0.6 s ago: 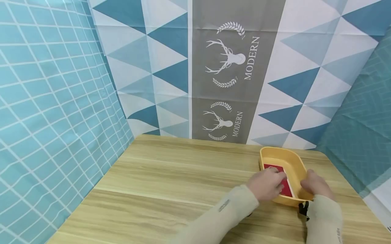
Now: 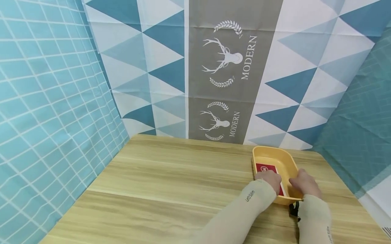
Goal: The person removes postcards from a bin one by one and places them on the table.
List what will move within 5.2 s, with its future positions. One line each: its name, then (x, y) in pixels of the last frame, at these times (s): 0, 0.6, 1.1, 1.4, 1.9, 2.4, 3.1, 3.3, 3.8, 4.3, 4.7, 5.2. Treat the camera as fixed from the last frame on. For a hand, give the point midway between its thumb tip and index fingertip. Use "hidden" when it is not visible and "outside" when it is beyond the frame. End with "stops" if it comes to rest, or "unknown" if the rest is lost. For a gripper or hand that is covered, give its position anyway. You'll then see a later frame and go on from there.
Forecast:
red postcard with a chain of white circles: (269, 176) (270, 174) (273, 177) (274, 177) (268, 173) (280, 166) (237, 153) (235, 156) (236, 173) (238, 175) stops
left hand: (276, 190) (278, 189) (276, 192) (274, 190) (276, 181) (270, 163) (227, 148) (225, 154) (228, 171) (230, 177) stops

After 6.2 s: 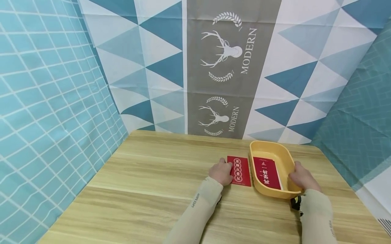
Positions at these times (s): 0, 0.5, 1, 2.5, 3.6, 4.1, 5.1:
red postcard with one line of white characters: (267, 174) (267, 174) (267, 169) (270, 167) (273, 167) (263, 150) (229, 162)
left hand: (230, 173) (241, 169) (272, 183) (276, 175) (272, 174) (251, 153) (222, 161)

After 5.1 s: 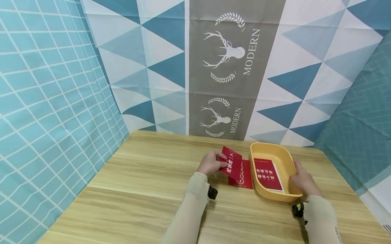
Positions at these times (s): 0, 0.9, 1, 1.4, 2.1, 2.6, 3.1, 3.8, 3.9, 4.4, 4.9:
red postcard with one line of white characters: (231, 163) (234, 171) stops
left hand: (224, 163) (221, 168) (221, 167) (222, 168) (223, 169) (223, 171) (223, 171) (223, 170) (224, 169) (275, 177) (274, 187)

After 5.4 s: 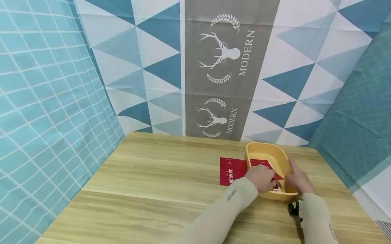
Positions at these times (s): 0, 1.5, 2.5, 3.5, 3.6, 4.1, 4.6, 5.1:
red postcard with two lines of four white characters: (266, 169) (246, 153) (224, 144) (226, 157) (226, 162) (225, 167) stops
left hand: (272, 183) (238, 151) (223, 142) (216, 150) (216, 154) (215, 160) stops

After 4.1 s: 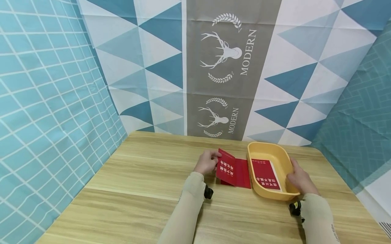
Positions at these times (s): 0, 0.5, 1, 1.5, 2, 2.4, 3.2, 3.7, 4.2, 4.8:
left hand: (217, 159) (217, 159) (218, 160) (218, 162) (219, 164) (220, 166) (220, 167) (220, 168) (219, 171) (217, 172)

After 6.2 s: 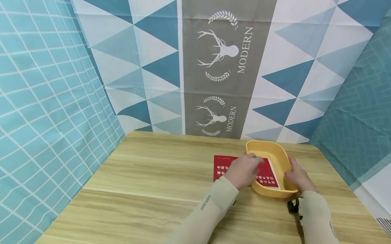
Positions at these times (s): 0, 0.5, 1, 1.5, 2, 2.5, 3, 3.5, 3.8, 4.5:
red postcard with white text at one end: (265, 173) (265, 173) (263, 169) (264, 169) (266, 170) (265, 171) (263, 168) (275, 162) (253, 149) (220, 156)
left hand: (259, 168) (273, 182) (269, 184) (270, 184) (270, 178) (275, 179) (274, 176) (269, 165) (243, 149) (210, 151)

